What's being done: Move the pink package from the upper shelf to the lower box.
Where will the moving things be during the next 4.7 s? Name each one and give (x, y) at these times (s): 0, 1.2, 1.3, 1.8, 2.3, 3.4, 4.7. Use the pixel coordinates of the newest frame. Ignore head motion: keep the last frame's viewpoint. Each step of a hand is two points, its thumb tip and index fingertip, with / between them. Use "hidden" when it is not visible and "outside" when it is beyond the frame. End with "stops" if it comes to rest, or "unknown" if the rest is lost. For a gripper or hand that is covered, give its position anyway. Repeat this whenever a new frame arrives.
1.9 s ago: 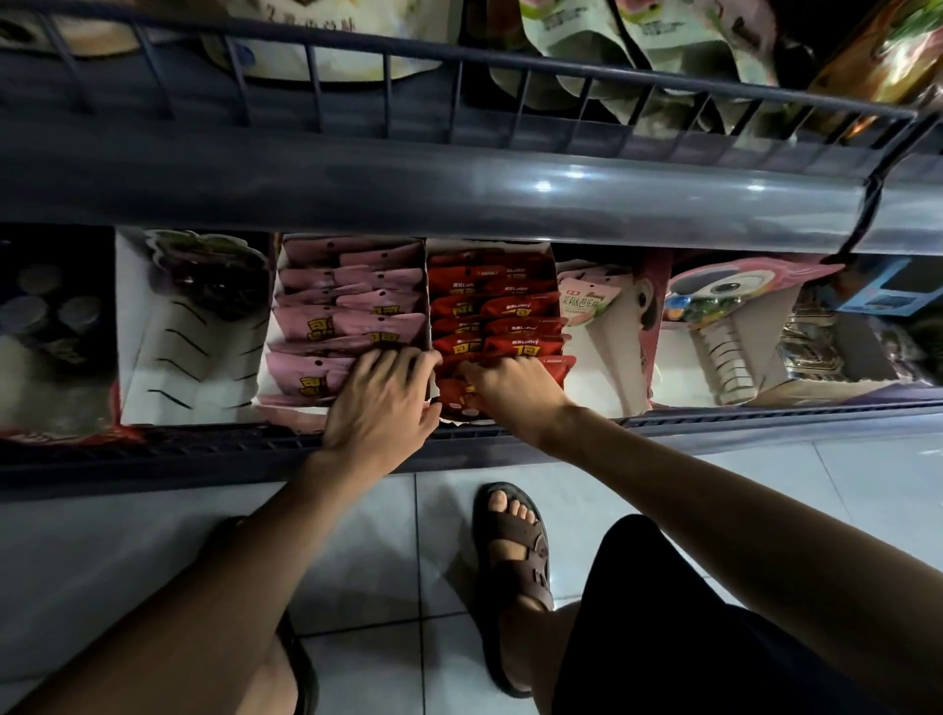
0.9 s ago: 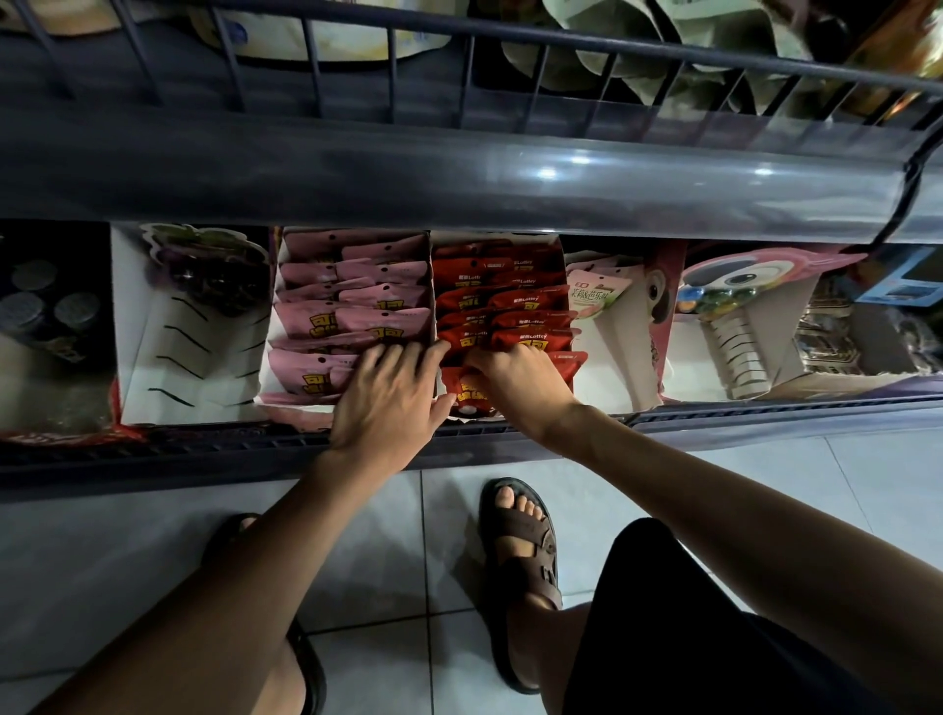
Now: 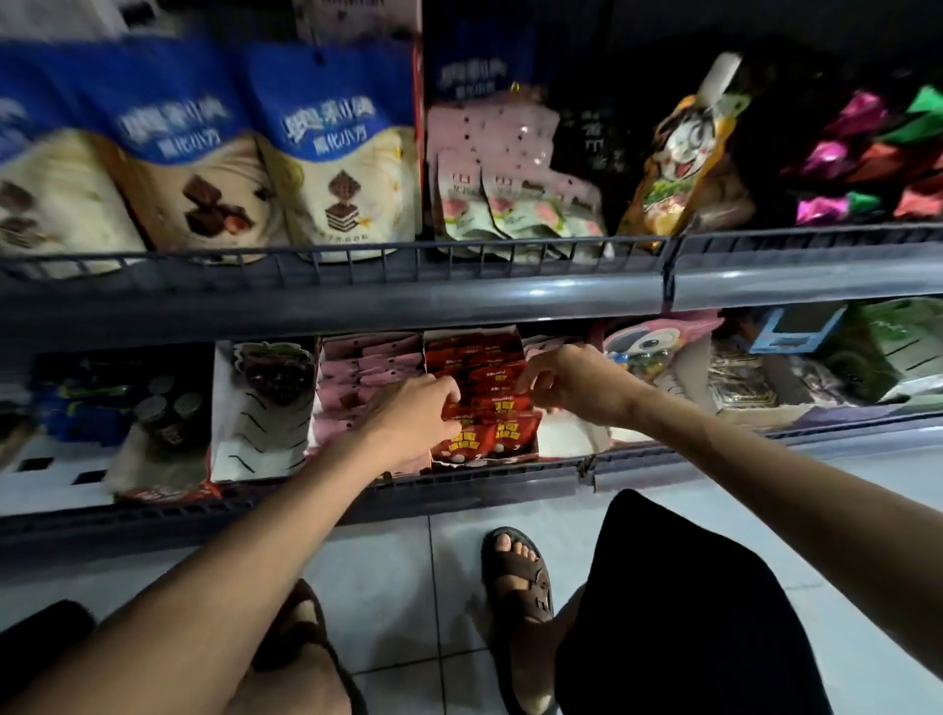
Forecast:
pink guava pouch: (525, 203) (533, 150) (553, 116) (576, 393) (555, 390) (552, 372) (547, 353)
left hand: (458, 419)/(462, 396) (467, 264)/(425, 231) (467, 265)/(424, 229) (465, 260)/(420, 233) (464, 260)/(419, 234) (462, 260)/(419, 235) (470, 263)/(421, 232)
right hand: (535, 396)/(519, 387) (519, 179)/(535, 162) (546, 152)/(551, 144) (569, 394)/(579, 394) (557, 387)/(560, 381) (559, 373)/(559, 376) (605, 268)/(599, 262)

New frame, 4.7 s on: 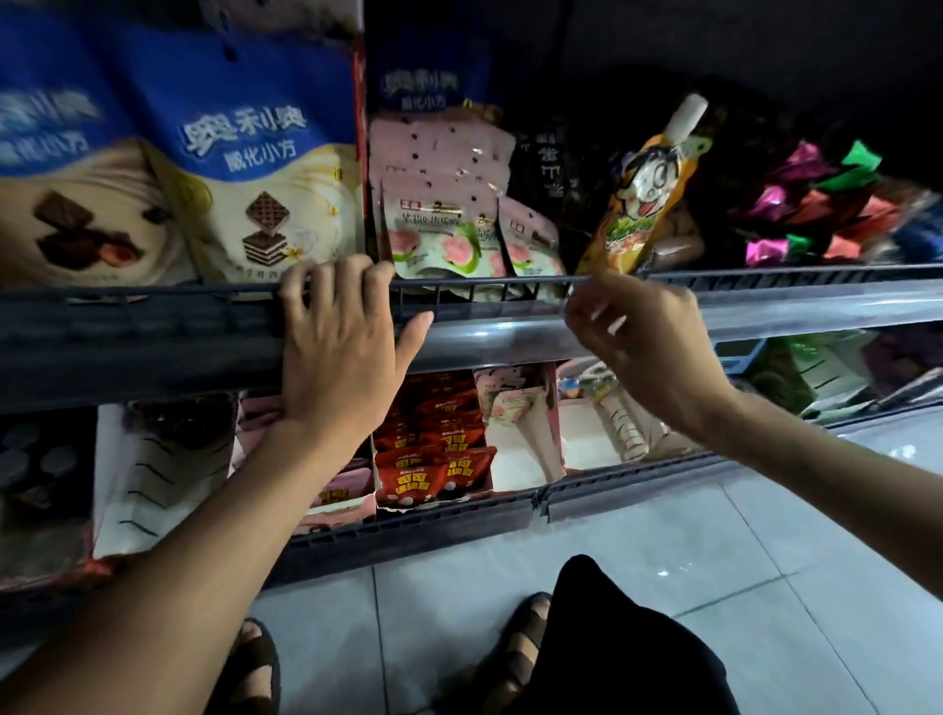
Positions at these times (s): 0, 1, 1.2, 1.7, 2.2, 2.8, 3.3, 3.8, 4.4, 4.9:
pink guava pouch: (530, 245) (517, 210) (536, 200) (546, 407) (508, 413) (501, 394) (504, 403) (504, 403) (496, 403) (496, 403)
right hand: (574, 315)/(568, 309) (505, 234)/(533, 216) (550, 185)/(550, 182) (569, 399)/(562, 394) (518, 410)/(511, 405) (494, 406)/(503, 400) (504, 397)/(496, 395) (503, 416)/(508, 414) (541, 350)/(524, 351) (423, 231)/(459, 225)

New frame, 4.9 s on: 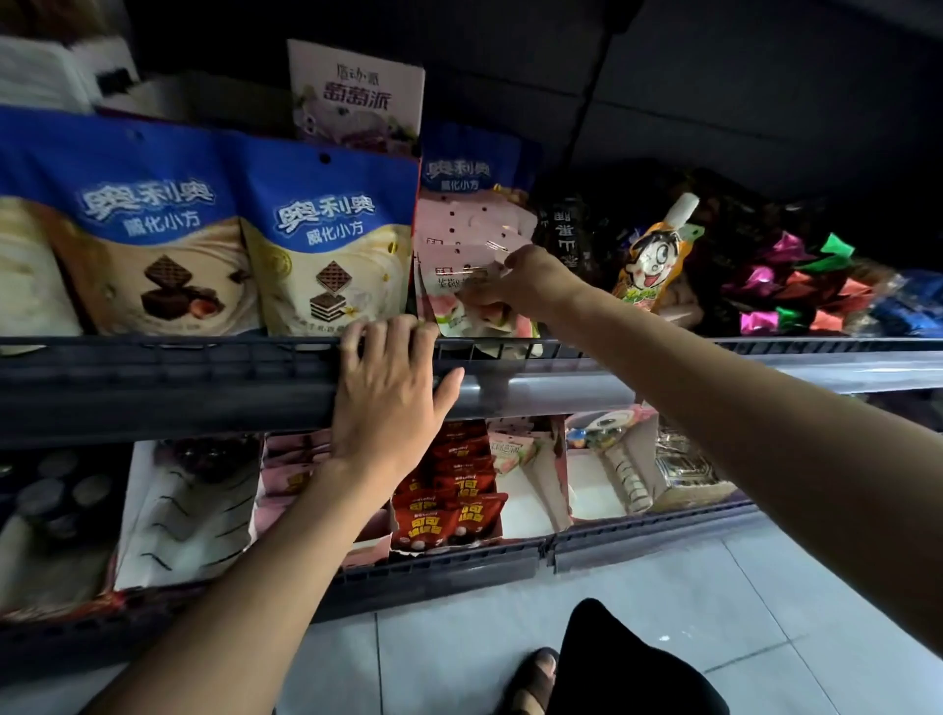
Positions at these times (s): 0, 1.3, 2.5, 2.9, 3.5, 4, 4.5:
pink guava pouch: (464, 295) (529, 487) (519, 462) (521, 464) (535, 466) stops
pink guava pouch: hidden (502, 306) (502, 306) (502, 306) (502, 306) (500, 297) (510, 286)
right hand: (459, 295)/(488, 290) (537, 485)/(535, 483) (521, 454)/(515, 454) (531, 459)/(521, 436) (587, 430)/(572, 425) (482, 308)/(522, 266) (518, 278)/(532, 252)

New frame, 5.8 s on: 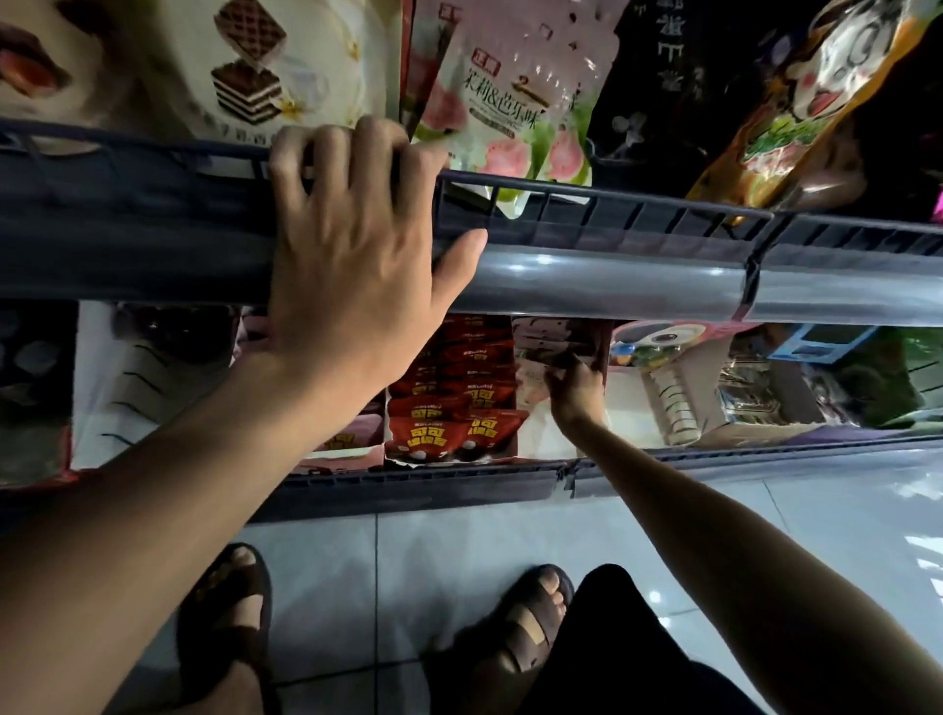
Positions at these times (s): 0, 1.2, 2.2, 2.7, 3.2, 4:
pink guava pouch: (548, 380) (559, 397) (559, 397) (559, 397) hidden hidden
pink guava pouch: (494, 118) (494, 118) (540, 13) (618, 426) (557, 407) (543, 384)
left hand: (473, 216)/(403, 152) (471, 228)/(411, 156) (479, 235)/(415, 169) (487, 224)/(410, 158) stops
right hand: (555, 367)/(549, 368) (607, 355)/(601, 354) outside (647, 419)/(647, 408) (577, 397)/(570, 398) (558, 381)/(549, 378)

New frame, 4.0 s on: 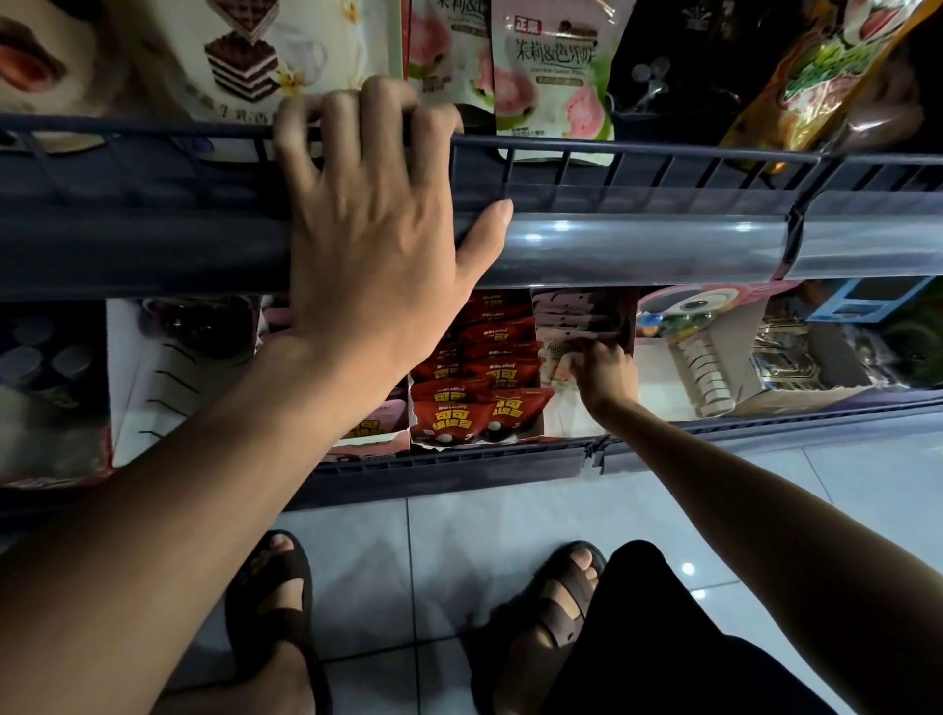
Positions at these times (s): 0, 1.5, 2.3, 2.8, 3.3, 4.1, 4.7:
pink guava pouch: (567, 361) (575, 416) (582, 374) (587, 378) (607, 392) stops
pink guava pouch: (554, 81) (554, 81) (554, 81) (554, 81) (554, 81) (554, 55) (600, 13)
left hand: (502, 190)/(415, 129) (502, 194)/(417, 127) (502, 192)/(415, 128) (504, 191)/(414, 125) (501, 198)/(413, 133) (491, 211)/(424, 142) (494, 208)/(426, 145)
right hand: (583, 357)/(574, 354) (591, 444)/(565, 401) (596, 353)/(588, 335) (618, 364)/(600, 321) (612, 370)/(607, 330) (518, 119)/outside (607, 28)/outside

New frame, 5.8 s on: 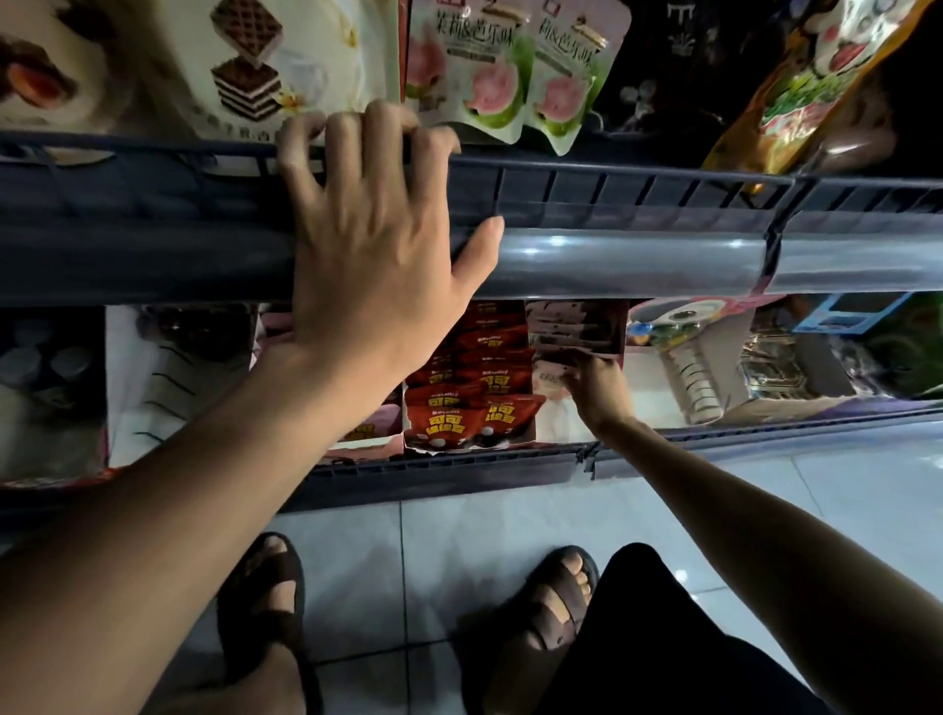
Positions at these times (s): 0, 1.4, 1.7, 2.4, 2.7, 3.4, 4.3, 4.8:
pink guava pouch: (483, 62) (483, 62) (483, 62) (485, 68) outside (610, 402) (569, 391) (567, 388)
left hand: (492, 203)/(414, 147) (495, 206)/(416, 149) (496, 212)/(421, 151) (497, 221)/(427, 159) (497, 219)/(429, 157) (525, 214)/(449, 147) stops
right hand: (566, 375)/(556, 360) (617, 348)/(616, 344) (688, 276)/(685, 266) (475, 36)/outside outside (629, 391)/(626, 384) (587, 378)/(581, 382) (585, 380)/(578, 378)

